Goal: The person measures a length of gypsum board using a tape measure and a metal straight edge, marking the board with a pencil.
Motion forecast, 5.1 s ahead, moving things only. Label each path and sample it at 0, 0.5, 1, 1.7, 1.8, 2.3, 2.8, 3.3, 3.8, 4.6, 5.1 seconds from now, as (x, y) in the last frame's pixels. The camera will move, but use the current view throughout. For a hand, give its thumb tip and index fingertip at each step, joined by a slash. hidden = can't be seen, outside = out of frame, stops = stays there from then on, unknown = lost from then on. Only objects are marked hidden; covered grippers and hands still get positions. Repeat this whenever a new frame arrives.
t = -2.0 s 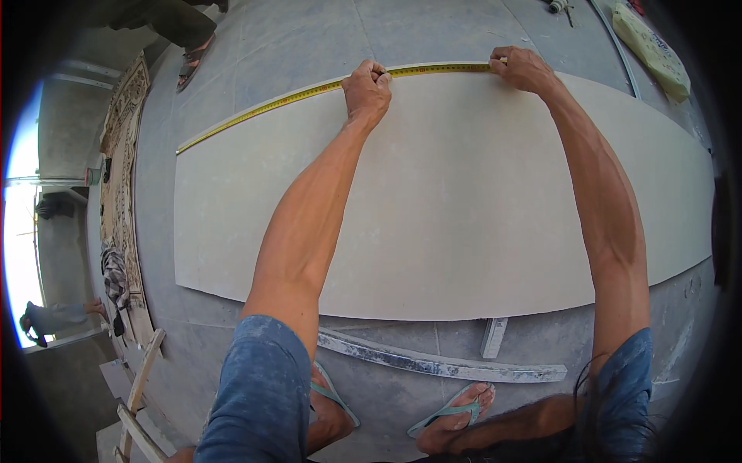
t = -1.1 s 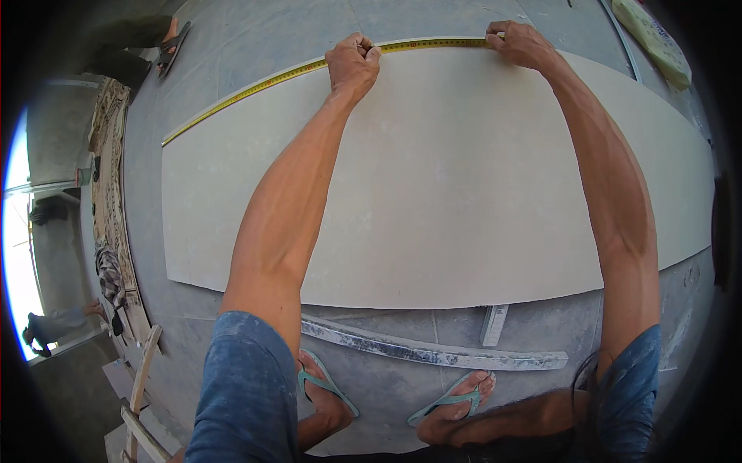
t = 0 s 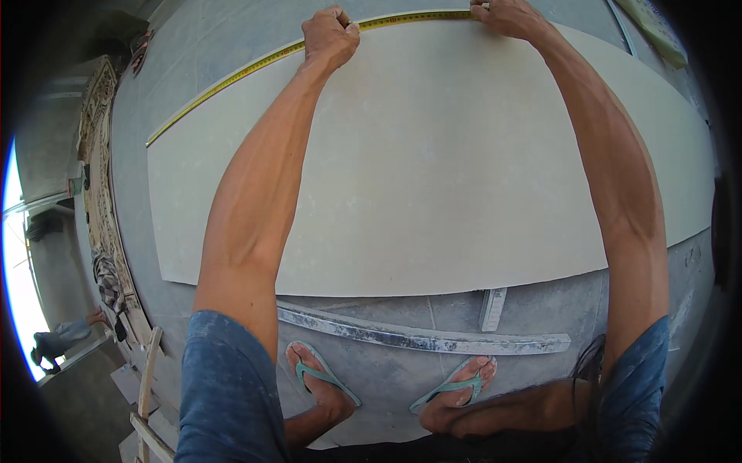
yellow tape measure: (470, 15) (469, 15) (466, 15) (465, 14) (470, 16) (482, 46) (601, 142) (635, 223) (638, 244) (580, 328) (603, 292)
left hand: (354, 26)/(347, 27) (349, 27)/(343, 28) (350, 28)/(344, 27) (344, 28)/(335, 31) (346, 35)/(339, 39) (246, 328)/(242, 318) (246, 317)/(242, 308) (272, 330)/(266, 324) (270, 338)/(264, 330) (269, 324)/(271, 314) (268, 316)/(273, 309)
right hand: (476, 9)/(476, 10) (475, 10)/(476, 11) (473, 11)/(474, 13) (470, 4)/(471, 1) (474, 7)/(475, 4) (466, 29)/(462, 41) (592, 125)/(566, 111) (648, 202)/(640, 167) (644, 226)/(648, 192) (600, 319)/(615, 310) (596, 290)/(627, 274)

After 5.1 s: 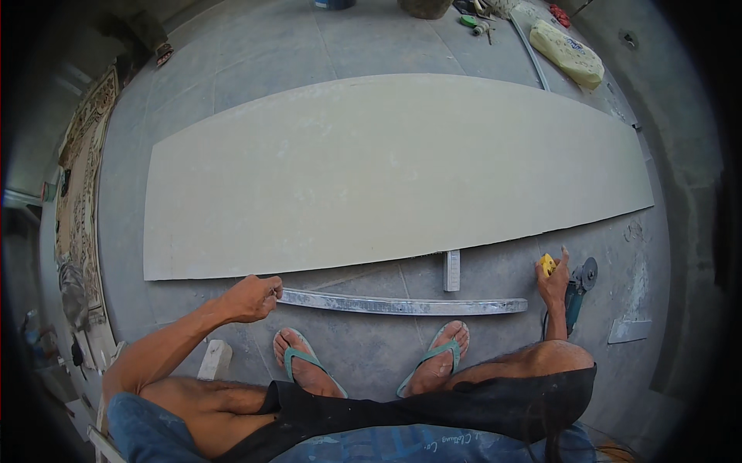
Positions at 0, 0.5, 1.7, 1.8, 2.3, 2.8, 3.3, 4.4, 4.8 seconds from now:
metal straight edge: (397, 307) (397, 307) (396, 308) (395, 313) (407, 153) (345, 170) (358, 172) (358, 191) (356, 176)
short green pencil: hidden hidden (345, 345) (345, 345) (345, 345) (345, 345) (345, 345) (345, 345) (354, 374)
left hand: (269, 298)/(274, 294) (262, 311)/(261, 305) (313, 318)/(322, 291) (320, 314)/(321, 285) (360, 210)/(345, 194) (355, 160)/(338, 171) (367, 175)/(342, 164) (367, 175)/(343, 155) (367, 173)/(343, 155)
right hand: (541, 265)/(564, 246) (551, 285)/(573, 273) (491, 317)/(488, 299) (496, 318)/(492, 301) (534, 110)/(541, 73) (375, 299)/(378, 264) (379, 291)/(373, 274) (354, 352)/(339, 335) (365, 371)/(357, 367)

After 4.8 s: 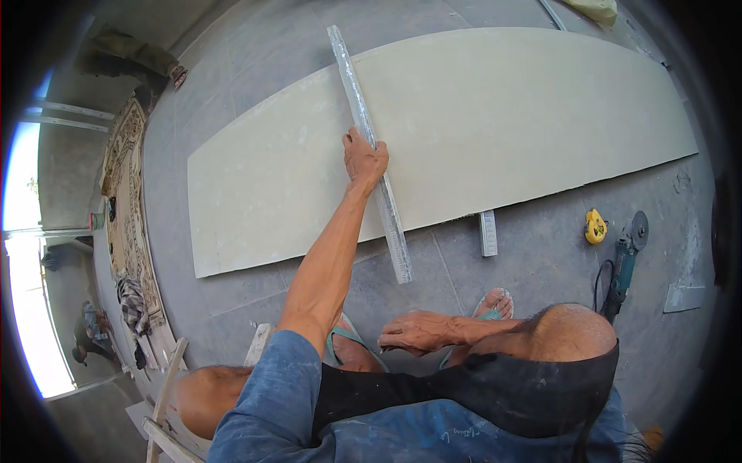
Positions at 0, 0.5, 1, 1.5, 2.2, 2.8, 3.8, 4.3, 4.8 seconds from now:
short green pencil: (384, 348) (414, 259) (414, 268) (416, 269) (417, 267) (435, 104) (364, 57) (360, 59) (358, 58)
right hand: (397, 345)/(388, 342) (412, 264)/(415, 258) (410, 272)/(410, 270) (412, 273)/(412, 273) (414, 270)/(412, 269) (441, 106)/(441, 106) (366, 55)/(366, 54) (362, 55)/(360, 55) (361, 54)/(359, 54)

